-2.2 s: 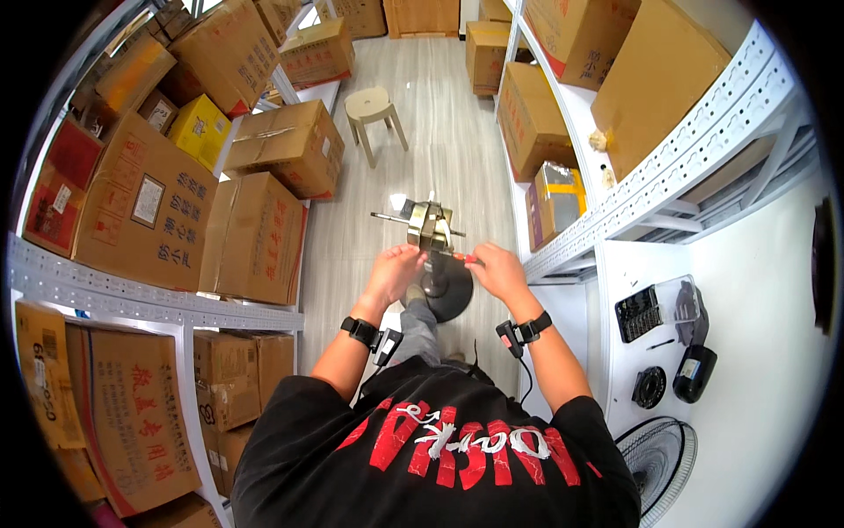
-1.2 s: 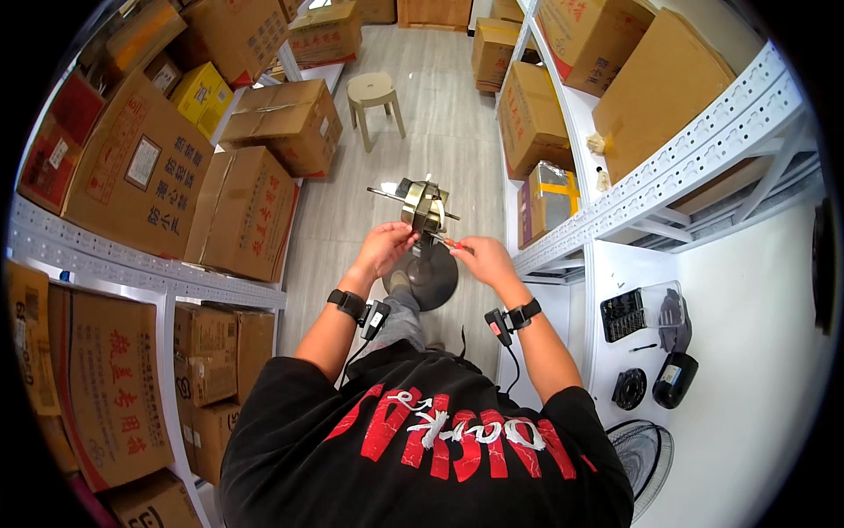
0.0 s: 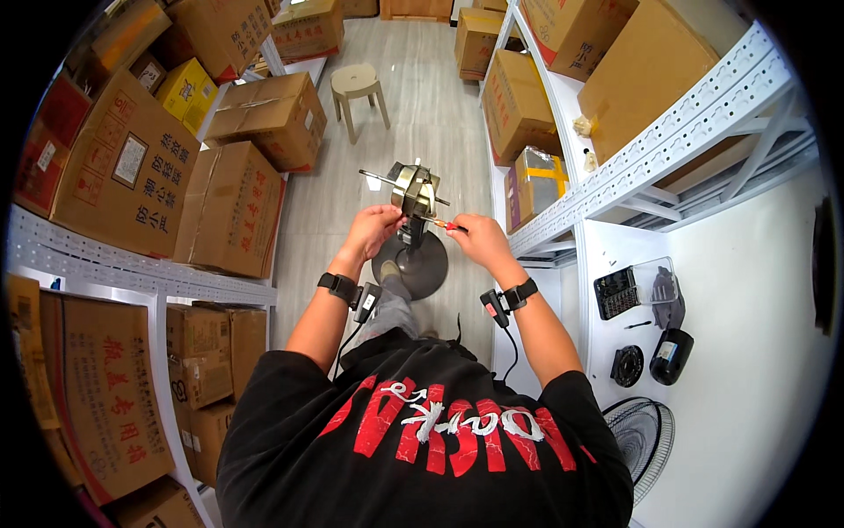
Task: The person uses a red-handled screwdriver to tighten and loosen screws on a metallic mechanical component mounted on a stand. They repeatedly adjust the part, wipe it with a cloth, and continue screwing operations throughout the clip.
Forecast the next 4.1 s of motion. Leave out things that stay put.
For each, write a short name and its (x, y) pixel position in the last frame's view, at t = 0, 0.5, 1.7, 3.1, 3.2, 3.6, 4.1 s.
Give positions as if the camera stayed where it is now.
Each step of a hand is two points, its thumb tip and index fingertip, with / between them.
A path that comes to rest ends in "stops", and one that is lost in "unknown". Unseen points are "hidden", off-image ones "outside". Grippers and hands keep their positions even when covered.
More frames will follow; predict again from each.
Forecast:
red-handled screwdriver: (448, 226) (445, 220) (456, 235) (463, 225) (460, 225) (430, 230) (450, 237)
metal fan motor: (415, 190) (417, 189) (439, 193) (420, 180) (412, 177) (423, 180) (422, 179)
left hand: (397, 209)/(400, 211) (400, 208)/(402, 210) (417, 210)/(419, 214) (388, 216)/(399, 213) (386, 217)/(398, 215) (389, 214)/(398, 201) (400, 206)/(398, 190)
right hand: (451, 233)/(458, 230) (449, 228)/(461, 226) (455, 244)/(460, 240) (450, 229)/(461, 221) (448, 229)/(459, 221) (415, 236)/(429, 233) (436, 241)/(441, 247)

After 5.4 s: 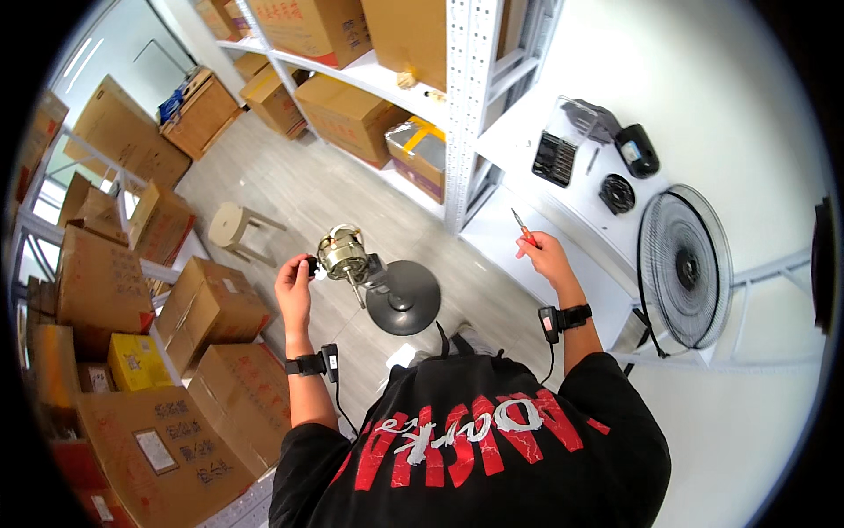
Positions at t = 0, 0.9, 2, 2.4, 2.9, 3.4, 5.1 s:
red-handled screwdriver: (526, 234) (427, 281) (280, 312) (276, 303) (295, 283) (302, 259) (314, 262)
beige plastic stool: (235, 228) (235, 228) hidden hidden (235, 204) (233, 224) hidden
left hand: (302, 261)/(306, 255) (302, 238)/(300, 226) (322, 240)/(333, 236) (299, 196)/(303, 193) (249, 222)/(253, 220) (226, 235)/(231, 235) (350, 176)/(355, 178)
right hand: (519, 243)/(520, 250) (418, 289)/(418, 287) (283, 298)/(278, 305) (273, 292)/(270, 296) (285, 282)/(284, 285) (296, 253)/(299, 262) (318, 252)/(309, 264)

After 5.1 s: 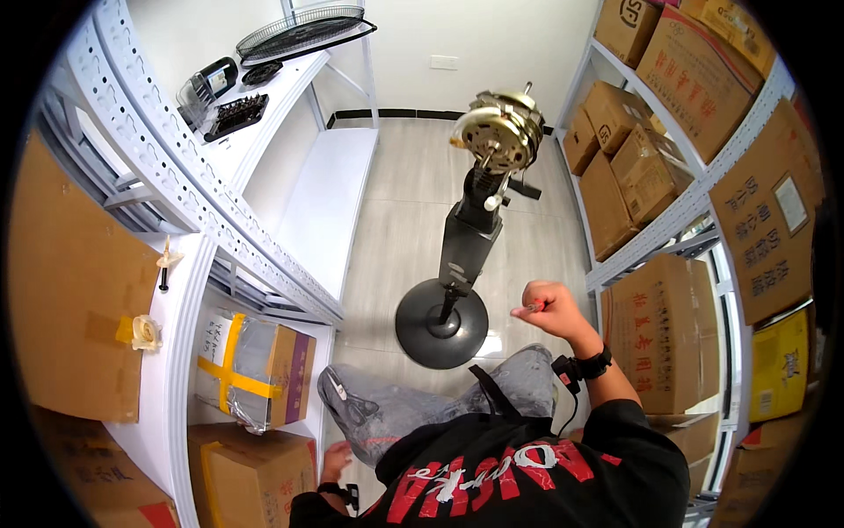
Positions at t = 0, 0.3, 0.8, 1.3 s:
red-handled screwdriver: (534, 308) (508, 316) (476, 327) (522, 332)
left hand: (348, 448)/(348, 441) (305, 391)/(305, 386) (214, 400)/(195, 386) (172, 332)/(134, 320)
right hand: (517, 317)/(542, 314) (492, 322)/(514, 319) (463, 339)/(477, 333) (513, 345)/(520, 340)

